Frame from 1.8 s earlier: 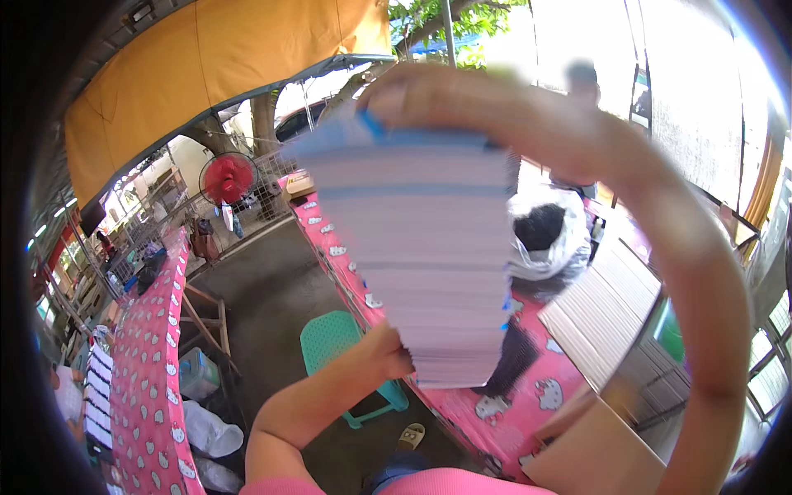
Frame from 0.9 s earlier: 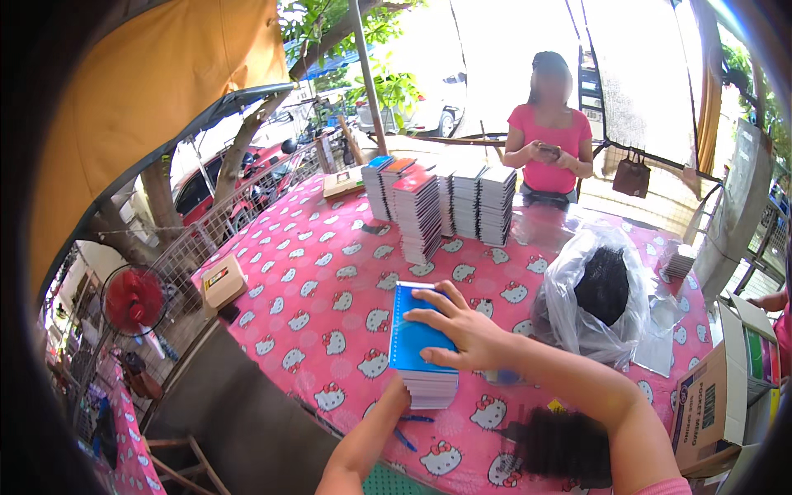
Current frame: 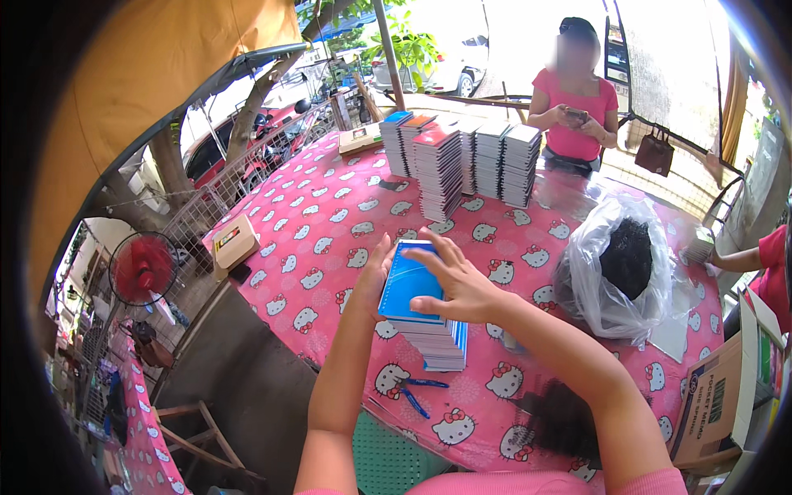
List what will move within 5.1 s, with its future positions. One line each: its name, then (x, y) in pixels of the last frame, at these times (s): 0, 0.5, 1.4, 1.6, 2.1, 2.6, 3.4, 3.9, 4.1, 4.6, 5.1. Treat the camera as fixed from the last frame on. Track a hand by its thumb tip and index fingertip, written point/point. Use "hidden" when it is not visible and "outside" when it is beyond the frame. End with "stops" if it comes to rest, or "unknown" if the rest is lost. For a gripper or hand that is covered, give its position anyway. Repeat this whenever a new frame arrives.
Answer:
tall stack of blue notebooks: (423, 309) (428, 305) (415, 298) (409, 290) (409, 281) (420, 289) (420, 289) (421, 301) stops
left hand: (380, 232)/(416, 241) (396, 261)/(437, 270) (390, 277)/(423, 284) (383, 275)/(416, 284) (373, 268)/(405, 276) (344, 211)/(379, 232) (378, 221)/(393, 245) (384, 235)/(391, 249) (388, 245)/(390, 251) (396, 256)/(391, 249) (392, 255)/(378, 246)
right hand: (412, 304)/(411, 252) (476, 290)/(439, 303) (459, 313)/(440, 337) (452, 316)/(428, 332) (434, 321)/(411, 332) (505, 250)/(475, 281) (449, 217)/(449, 246) (449, 218)/(452, 238) (444, 227)/(452, 240) (457, 229)/(462, 239) (448, 230)/(451, 239)

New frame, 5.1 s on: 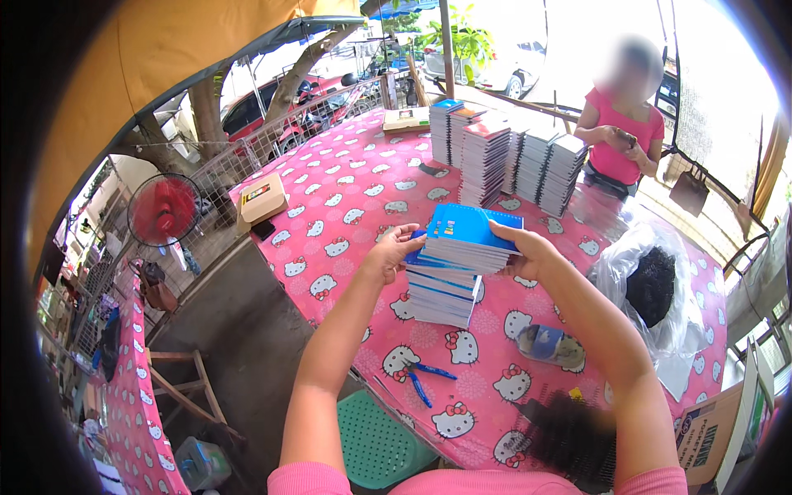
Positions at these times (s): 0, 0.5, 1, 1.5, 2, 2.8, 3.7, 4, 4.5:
small stack of blue notebooks: (473, 239) (469, 239) (476, 238) (481, 248) (487, 248) (479, 246) (482, 245) (492, 245) (492, 246)
left hand: (428, 236)/(414, 225) (434, 228)/(429, 245) (438, 227)/(429, 248) (431, 227)/(432, 251) (435, 231)/(439, 252) (437, 244)/(434, 250) (435, 253)/(428, 252) (444, 251)/(431, 240) (433, 243)/(434, 249)
right hand: (490, 221)/(490, 231) (493, 209)/(482, 242) (498, 219)/(488, 238) (510, 227)/(494, 244) (520, 233)/(499, 240) (508, 231)/(487, 241) (515, 230)/(491, 235) (528, 236)/(502, 239) (528, 235)/(503, 234)

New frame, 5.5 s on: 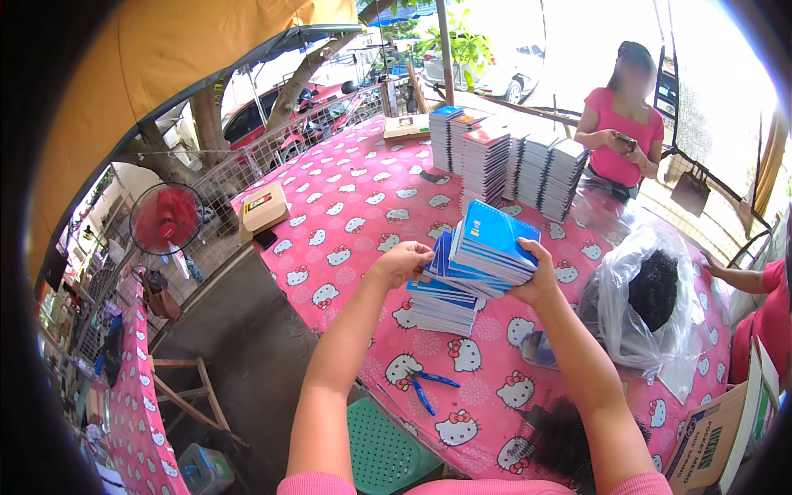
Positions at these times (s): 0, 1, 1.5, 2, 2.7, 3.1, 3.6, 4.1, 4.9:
small stack of blue notebooks: (488, 250) (514, 253) (481, 324) (360, 359) (428, 394) (458, 386) (445, 378) (449, 371) (422, 342)
blue-handled pliers: (423, 385) (423, 385) (423, 385) (423, 386) (522, 373) stops
left hand: (435, 253)/(434, 254) (424, 251)/(400, 236) (449, 336)/(441, 308) (319, 370)/(346, 332) (421, 384)/(433, 345) (439, 411)/(477, 360) (404, 423)/(399, 345) (425, 407)/(439, 363) (402, 334)/(407, 333)
right hand: (525, 237)/(500, 238) (544, 243)/(520, 241) (486, 345)/(498, 312) (415, 392)/(439, 350) (451, 399)/(483, 324) (457, 422)/(495, 355) (455, 416)/(485, 352) (450, 414)/(485, 351) (432, 356)/(436, 370)

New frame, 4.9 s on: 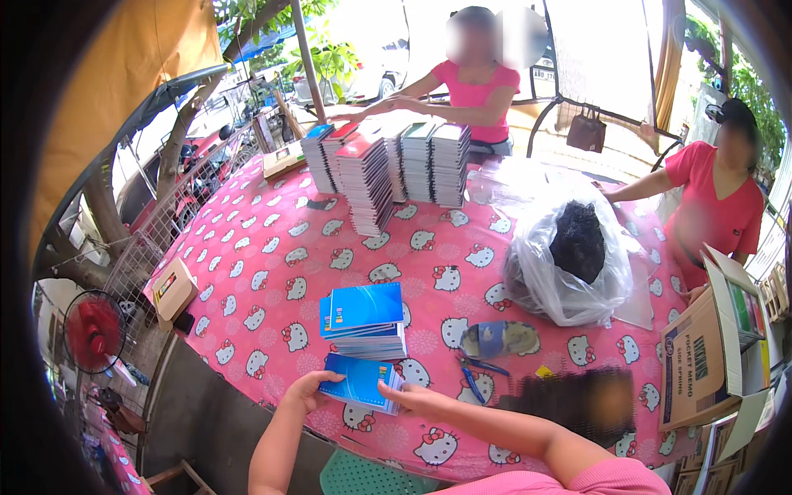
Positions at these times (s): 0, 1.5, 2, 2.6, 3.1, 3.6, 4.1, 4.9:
left hand: (341, 378)/(347, 374) (300, 381)/(276, 372) (296, 383)/(272, 376) (305, 377)/(279, 371) (312, 381)/(285, 369) (275, 375)/(259, 363) stops
right hand: (377, 391)/(390, 398) (470, 252)/(476, 240) (468, 262)/(472, 249) (526, 325)/(529, 317) (437, 378)/(449, 372) (453, 416)/(462, 405) (451, 419)/(455, 411) (450, 417)/(454, 409)

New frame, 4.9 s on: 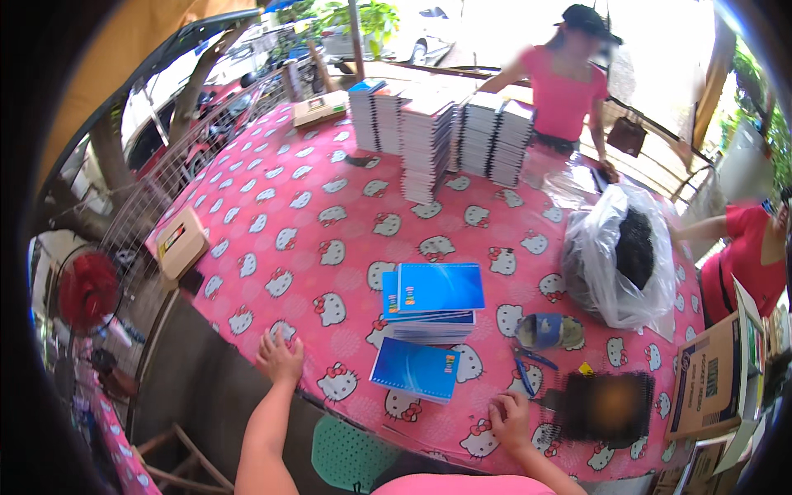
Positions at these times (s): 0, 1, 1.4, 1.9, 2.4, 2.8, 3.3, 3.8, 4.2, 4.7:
small stack of blue notebooks: (416, 369) (416, 369) (419, 371) (425, 373) (430, 373) (437, 375) (442, 374) (446, 376) (451, 379) (451, 404)
single blue notebook: hidden hidden hidden hidden hidden hidden (398, 367) (399, 368) (402, 371) (416, 373)
left hand: (298, 342)/(277, 327) (302, 341)/(283, 324) (390, 353)/(393, 340) (398, 355)/(405, 348) (395, 364)/(396, 350) (402, 372)/(401, 351) (407, 373)/(399, 347) (405, 372)/(396, 348) (405, 372)/(396, 349) (405, 368)/(404, 353)
right hand: (492, 407)/(496, 400) (501, 378)/(486, 376) (460, 373)/(470, 361) (459, 371)/(467, 359) (487, 362)/(468, 363) (487, 359)/(469, 367) (475, 367)/(468, 368) (471, 372)/(468, 370) (477, 377)/(477, 370) (454, 410)/(434, 393)

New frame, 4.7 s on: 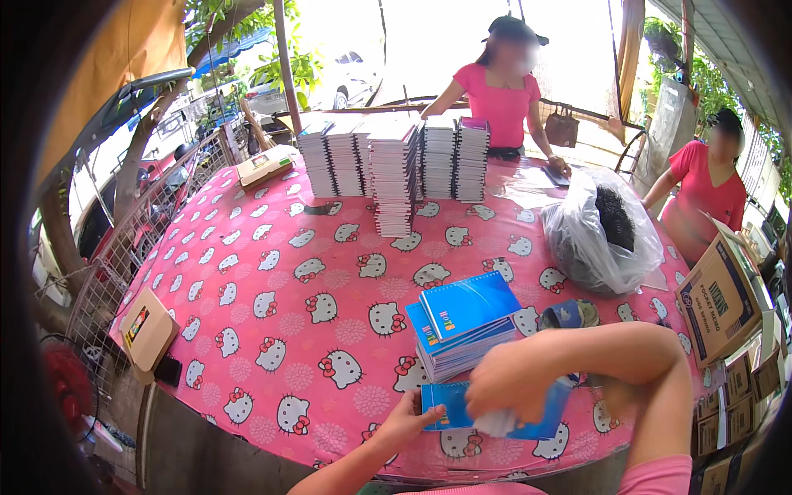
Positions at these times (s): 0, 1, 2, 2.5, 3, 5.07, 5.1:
small stack of blue notebooks: (526, 411) hidden (494, 407) stops
single blue notebook: (453, 406) (470, 403) (475, 390) (474, 385) stops
black spiral binding coil: hidden hidden hidden hidden (579, 347) (512, 384) (512, 384)
left hand: (442, 405)/(429, 391) (426, 393)/(433, 393) (493, 399)/(498, 379) (497, 393)/(499, 385) (501, 396)/(496, 384) (497, 392)/(495, 375) (497, 392)/(495, 376)
right hand: (529, 417)/(499, 411) (501, 397)/(511, 381) (484, 404)/(506, 390) (586, 361)/(591, 356) (566, 352)/(571, 342) (510, 394)/(518, 385) (510, 395)/(518, 386)

